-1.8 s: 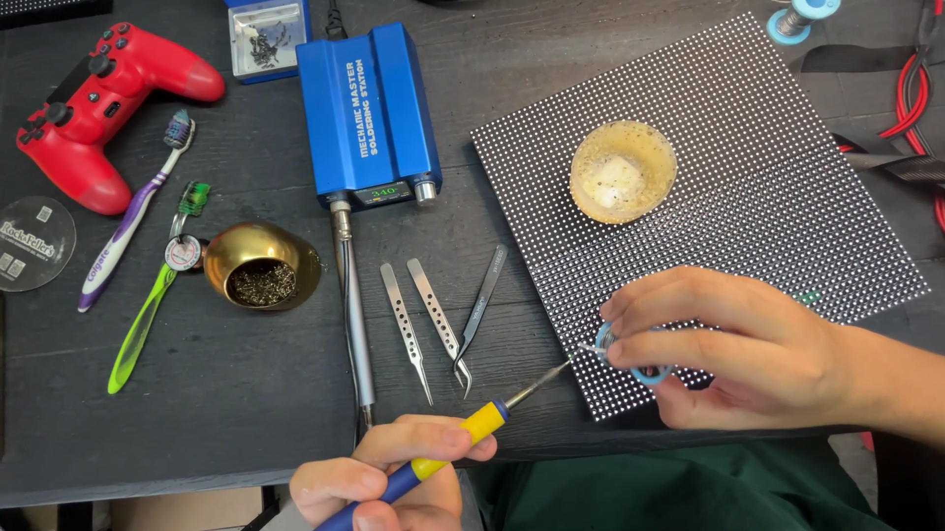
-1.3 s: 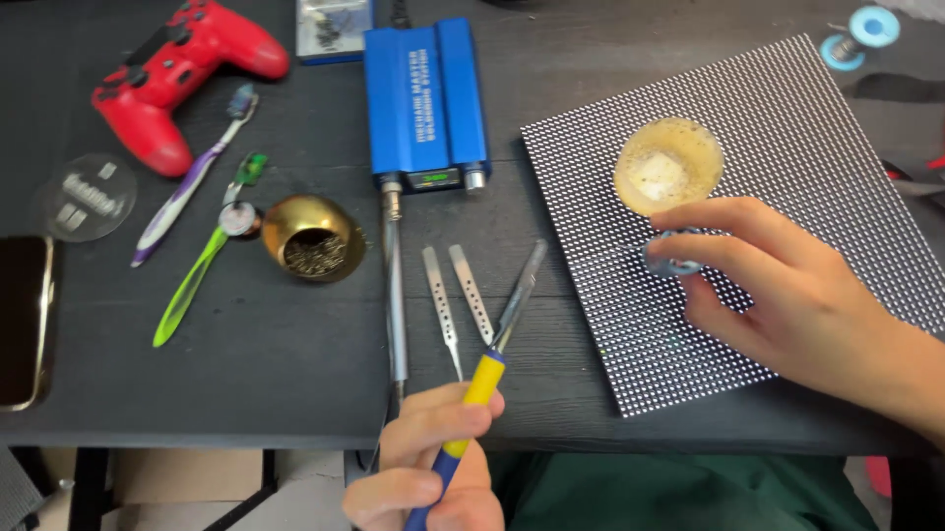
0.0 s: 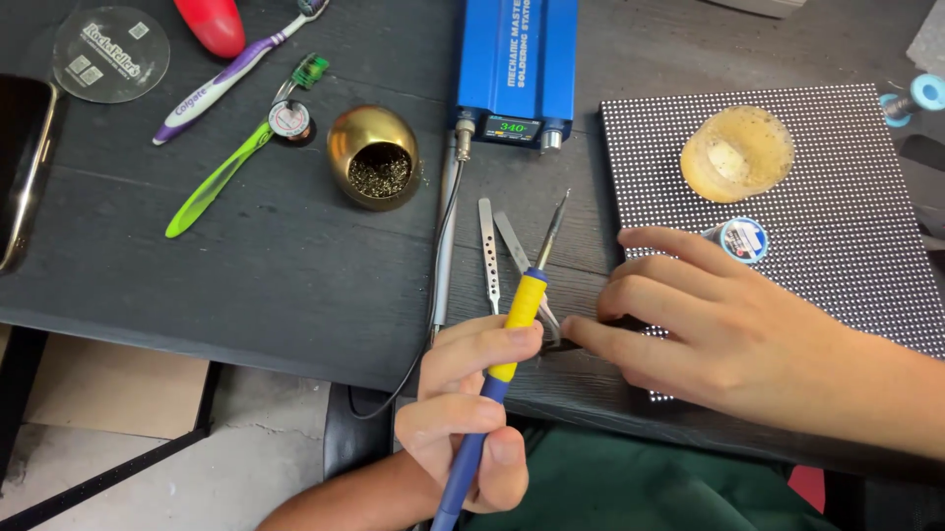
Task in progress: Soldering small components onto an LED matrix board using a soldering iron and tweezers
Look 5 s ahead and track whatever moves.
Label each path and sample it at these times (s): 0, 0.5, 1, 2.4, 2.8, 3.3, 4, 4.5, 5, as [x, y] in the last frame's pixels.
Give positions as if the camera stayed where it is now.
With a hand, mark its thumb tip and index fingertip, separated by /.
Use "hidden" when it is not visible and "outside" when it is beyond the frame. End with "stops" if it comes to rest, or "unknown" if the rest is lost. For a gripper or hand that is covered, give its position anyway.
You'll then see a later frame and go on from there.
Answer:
soldering iron with yellow and blue handle: [517, 327] [550, 344] [631, 442] [626, 419] stops
black tweezers: [569, 345] [747, 298] [878, 325] [743, 344] [738, 343] [734, 342] stops
left hand: [499, 434]/[487, 414] [525, 441]/[516, 424] [631, 443]/[658, 465] [623, 413]/[628, 433] [625, 405]/[633, 430] stops
right hand: [614, 335]/[577, 327] [764, 313]/[713, 294] [837, 330]/[826, 296] [693, 334]/[680, 321] stops

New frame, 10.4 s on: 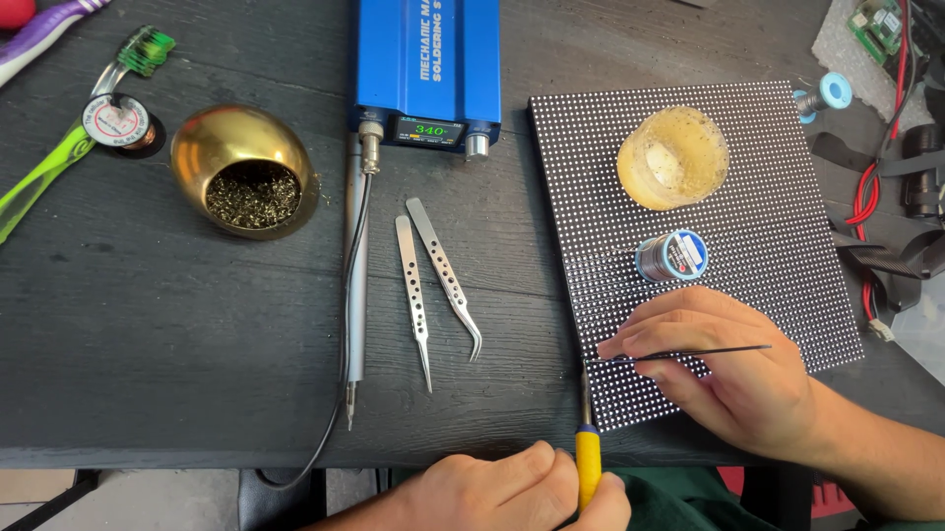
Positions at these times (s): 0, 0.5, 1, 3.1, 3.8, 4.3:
soldering iron with yellow and blue handle: [588, 471] [581, 477] [588, 469] [487, 504] [215, 310] [234, 294]
black tweezers: [682, 353] [683, 353] [682, 351] [739, 351] [787, 340] [830, 344]
left hand: [588, 463]/[598, 484] [578, 465]/[586, 498] [579, 462]/[592, 487] outside/[402, 519] [223, 357]/[184, 355] [223, 364]/[221, 345]
right hand: [646, 367]/[628, 349] [649, 368]/[631, 348] [648, 364]/[632, 348] [690, 363]/[668, 344] [745, 351]/[737, 318] [762, 353]/[747, 319]

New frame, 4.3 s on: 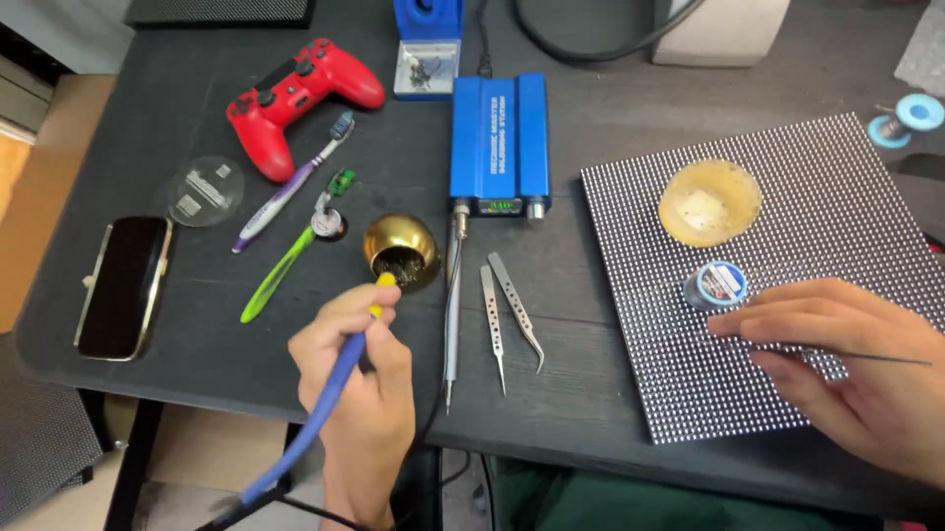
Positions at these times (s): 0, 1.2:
soldering iron with yellow and blue handle: [375, 301] [938, 400]
black tweezers: [815, 350] [835, 527]
left hand: [369, 333]/[369, 325] [764, 306]/[842, 299]
right hand: [758, 360]/[736, 331] [786, 503]/[872, 426]

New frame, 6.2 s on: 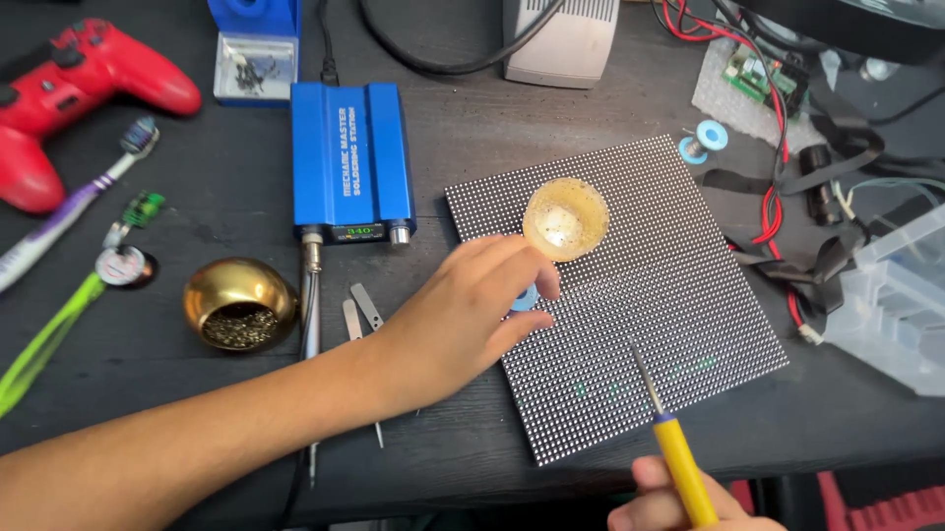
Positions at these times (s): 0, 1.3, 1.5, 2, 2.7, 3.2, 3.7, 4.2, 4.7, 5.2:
soldering iron with yellow and blue handle: [685, 472] [649, 457] [628, 469] [606, 470] [637, 494] [634, 494] [628, 497] [611, 488] [597, 477] [595, 475]
black tweezers: hidden [509, 350] [517, 354] [525, 365] [539, 365] [535, 380] [535, 383] [533, 370] stops
left hand: [553, 332]/[551, 305] [546, 385]/[542, 393] [546, 403]/[532, 375] [562, 408]/[540, 379] [568, 381]/[573, 365] [568, 387]/[577, 371] [568, 387]/[577, 374] [571, 399]/[551, 374] stops
right hand: outside outside [642, 530]/[631, 523] [633, 515]/[604, 515] outside/[638, 528] outside/[631, 528] outside outside/[609, 522] [622, 523]/[593, 514] [621, 524]/[592, 513]

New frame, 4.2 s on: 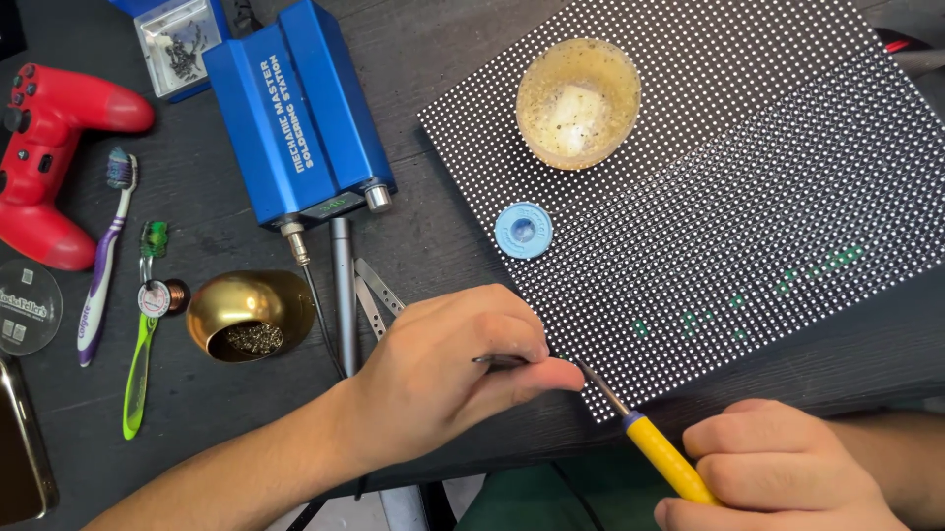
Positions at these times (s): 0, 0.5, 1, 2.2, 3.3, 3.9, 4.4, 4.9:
soldering iron with yellow and blue handle: [670, 460] [645, 454] stops
left hand: [569, 389]/[534, 362] [571, 397]/[531, 362] [570, 396]/[529, 366] [572, 398]/[531, 370] [574, 399]/[533, 367] [579, 401]/[539, 372] stops
right hand: [686, 526]/[671, 501] [674, 521]/[644, 496] [673, 523]/[642, 497] [661, 521]/[648, 505] [667, 528]/[644, 504] outside/[641, 503] stops

